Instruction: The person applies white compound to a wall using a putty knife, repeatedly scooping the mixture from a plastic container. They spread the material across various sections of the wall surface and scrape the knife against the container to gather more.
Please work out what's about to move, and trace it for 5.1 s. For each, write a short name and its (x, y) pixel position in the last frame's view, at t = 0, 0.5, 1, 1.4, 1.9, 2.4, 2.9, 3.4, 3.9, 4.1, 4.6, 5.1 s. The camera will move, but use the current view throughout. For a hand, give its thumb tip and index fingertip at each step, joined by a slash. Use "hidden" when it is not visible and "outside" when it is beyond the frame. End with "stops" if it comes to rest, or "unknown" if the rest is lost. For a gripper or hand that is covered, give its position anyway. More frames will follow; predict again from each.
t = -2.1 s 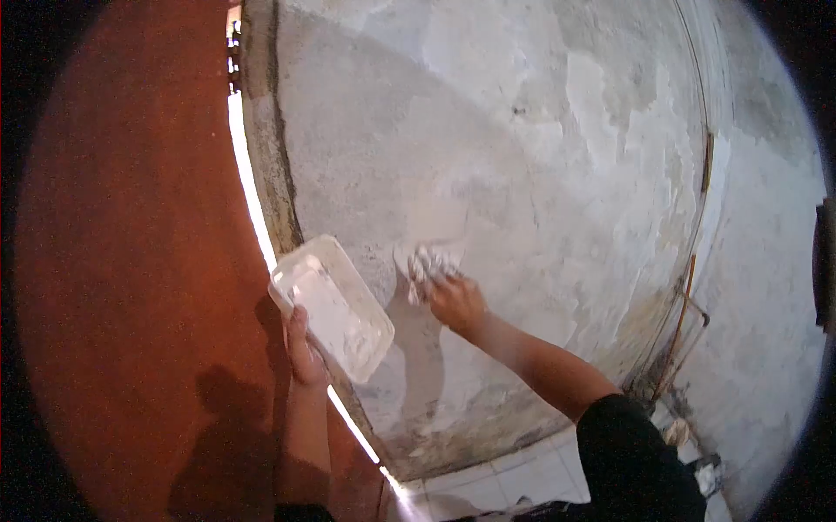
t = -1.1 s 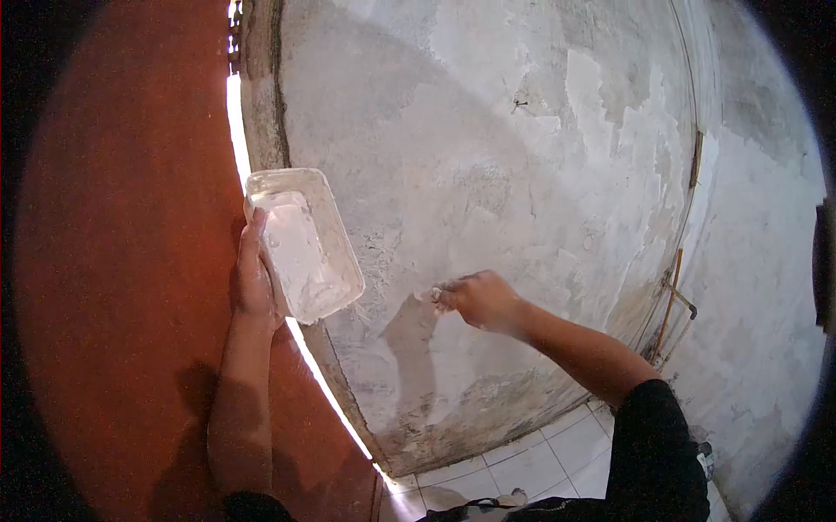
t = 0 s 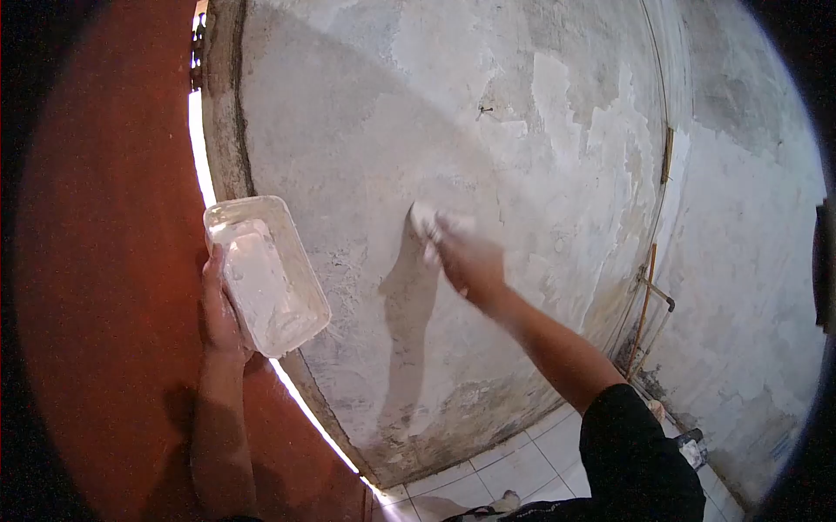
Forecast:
white plastic container of compound: (266, 274) (266, 278) (265, 285) (269, 289) (268, 293) (266, 293) (268, 295) (268, 317) (269, 336) (280, 334) (288, 352) (363, 364)
wide putty knife: (438, 227) (492, 211) (446, 255) (455, 270) (481, 269) (523, 279) (421, 309) (407, 299) (493, 234) (445, 297) (495, 286) (540, 285)
left hand: (208, 251)/(240, 238) (207, 255)/(240, 241) (208, 265)/(237, 249) (212, 267)/(243, 253) stops
right hand: (438, 254)/(431, 228) (492, 232)/(486, 213) (467, 276)/(460, 263) (466, 298)/(452, 274) (480, 296)/(479, 289) (522, 280)/(520, 286) (436, 321)/(433, 304) (413, 321)/(411, 299) (505, 256)/(507, 238) (445, 318)/(437, 299) (479, 314)/(486, 306) (529, 301)/(530, 298)

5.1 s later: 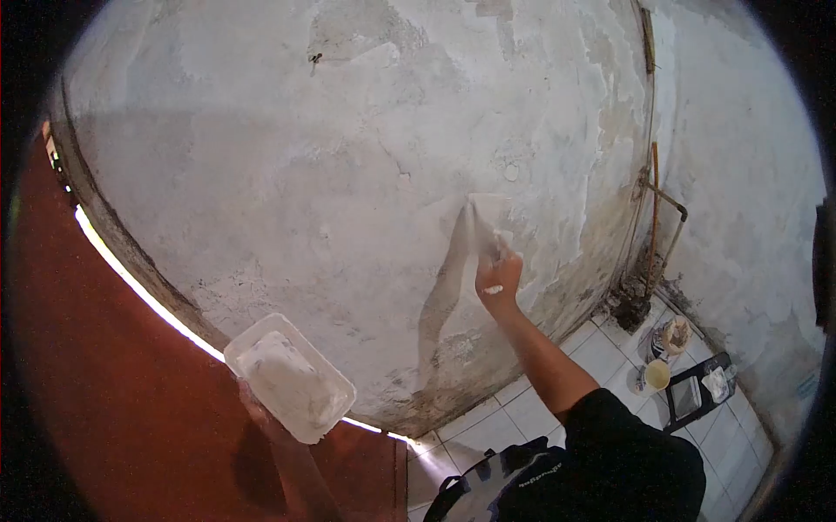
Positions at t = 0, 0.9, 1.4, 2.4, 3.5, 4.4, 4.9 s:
white plastic container of compound: (290, 377) (348, 386) (362, 420) (349, 428) (372, 435) (376, 439) (395, 414)
wide putty knife: (486, 231) (414, 296) (502, 251) (410, 322) (529, 214) (513, 231) (440, 275)
left hand: (244, 379)/(261, 350) (310, 391)/(324, 367) (331, 429)/(345, 404) (319, 439)/(332, 421) (341, 451)/(352, 443) (341, 465)/(352, 464) (353, 431)/(363, 437)
right hand: (475, 253)/(478, 248) (414, 319)/(410, 305) (493, 254)/(493, 253) (418, 342)/(404, 331) (524, 222)/(524, 215) (514, 241)/(514, 233) (452, 291)/(446, 271)

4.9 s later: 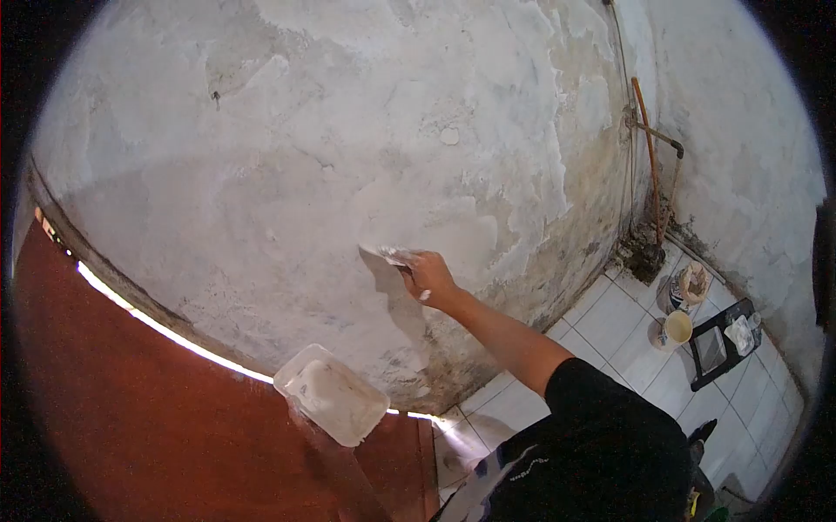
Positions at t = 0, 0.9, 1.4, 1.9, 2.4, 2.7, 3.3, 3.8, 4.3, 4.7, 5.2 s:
white plastic container of compound: (332, 394) (348, 388) (330, 408) (357, 392) (383, 370) (386, 369) (383, 370) (376, 381) (367, 382) (384, 374) (401, 385)
wide putty knife: (388, 254) (499, 233) (382, 251) (428, 307) (430, 333) (455, 331) (430, 358) (418, 363) (444, 335) (428, 343) (437, 337)
left hand: (292, 411)/(303, 417) (323, 403)/(337, 391) (309, 418)/(327, 399) (340, 396)/(361, 369) (377, 377)/(352, 347) (353, 372)/(362, 353) (352, 372)/(353, 353) (344, 386)/(347, 369) (348, 389)/(340, 374) (404, 385)/(348, 361) (403, 391)/(368, 371)
right hand: (403, 268)/(393, 249) (497, 237)/(497, 241) (383, 272)/(384, 263) (433, 301)/(433, 303) (433, 344)/(433, 336) (451, 344)/(447, 338) (446, 370)/(432, 363) (448, 380)/(428, 372) (452, 334)/(451, 328) (440, 343)/(445, 334) (452, 337)/(447, 335)

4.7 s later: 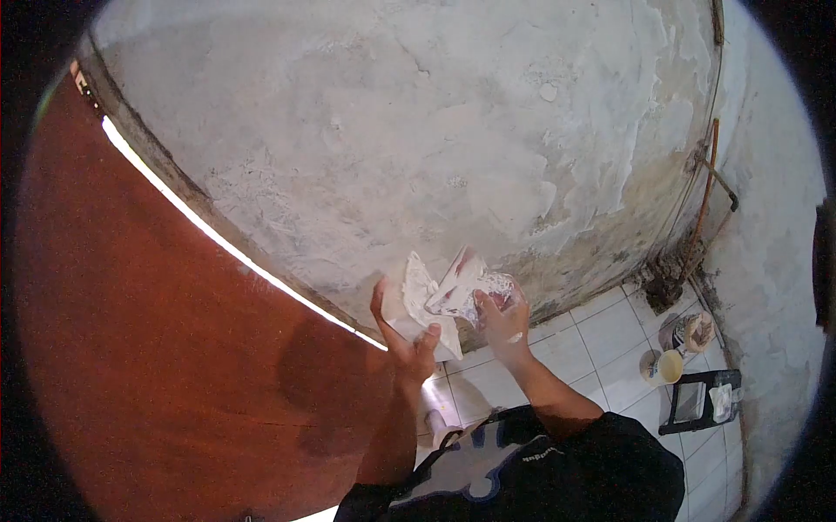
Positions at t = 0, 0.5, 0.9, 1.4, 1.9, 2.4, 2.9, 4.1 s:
white plastic container of compound: (418, 308) (423, 326) (390, 330) (378, 335) (364, 337) (384, 305) (327, 330) (356, 316)
wide putty knife: (465, 288) (468, 287) (505, 252) (457, 270) (440, 232) (508, 258) (426, 225) (427, 262)
left hand: (437, 326)/(380, 282) (425, 332)/(391, 300) (387, 329)/(364, 309) (364, 336)/(345, 322) (352, 339)/(336, 326) (346, 324)/(332, 311) (307, 332)/(295, 324) (330, 325)/(336, 309)
right hand: (478, 292)/(485, 285) (484, 290)/(478, 287) (495, 259)/(499, 255) (453, 293)/(453, 280) (423, 254)/(432, 241) (501, 268)/(502, 269) (411, 242)/(418, 244) (439, 271)/(439, 261)

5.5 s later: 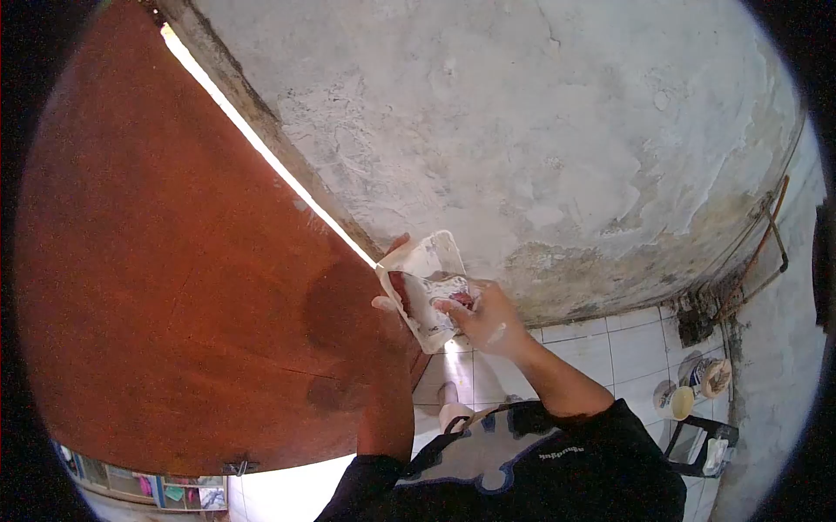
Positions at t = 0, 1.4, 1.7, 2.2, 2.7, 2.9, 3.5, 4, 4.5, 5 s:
white plastic container of compound: (425, 290) (355, 273) (364, 269) (375, 278) (394, 283) (389, 285) (379, 265) (372, 263) (363, 264) (399, 250)
wide putty knife: (430, 296) (494, 201) (510, 225) (500, 205) (533, 201) (488, 235) (530, 205) (547, 238) (519, 208) (548, 219)
left hand: (373, 291)/(398, 246) (315, 275)/(340, 241) (316, 269)/(350, 244) (326, 278)/(358, 245) (347, 285)/(374, 262) (343, 287)/(372, 262) (332, 258)/(363, 236) (326, 257)/(355, 236) (317, 261)/(345, 238) (354, 242)/(380, 225)
right hand: (440, 302)/(443, 297) (474, 227)/(485, 211) (507, 253)/(508, 230) (493, 232)/(495, 202) (522, 235)/(528, 210) (486, 258)/(485, 238) (524, 209)/(527, 210) (540, 244)/(545, 239) (518, 214)/(520, 214) (543, 235)/(543, 224)

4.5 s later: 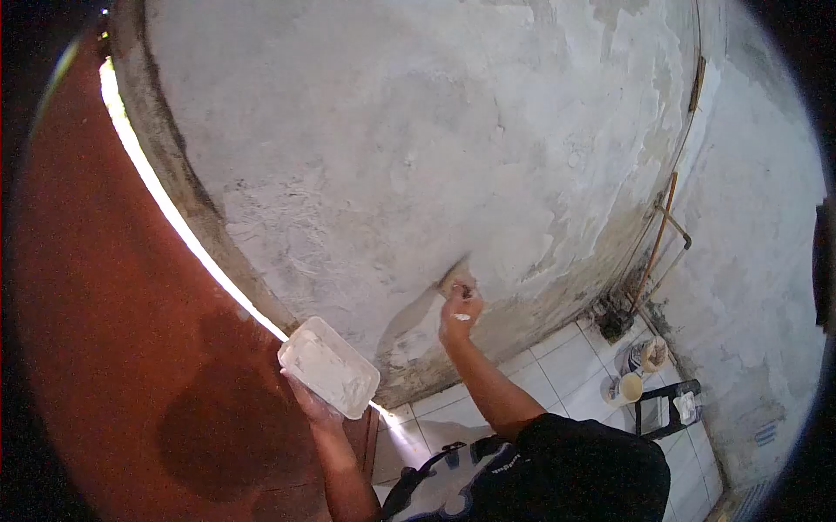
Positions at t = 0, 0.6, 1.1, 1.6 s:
white plastic container of compound: (329, 367) (357, 345) (335, 355) (321, 364)
wide putty knife: (458, 279) (489, 283) (411, 285) (447, 204)
left hand: (281, 373)/(301, 343) (311, 346)/(330, 322) (285, 362)/(305, 332) (270, 371)/(290, 339)
right hand: (459, 285)/(459, 284) (489, 299)/(486, 289) (414, 311)/(411, 294) (459, 229)/(440, 208)

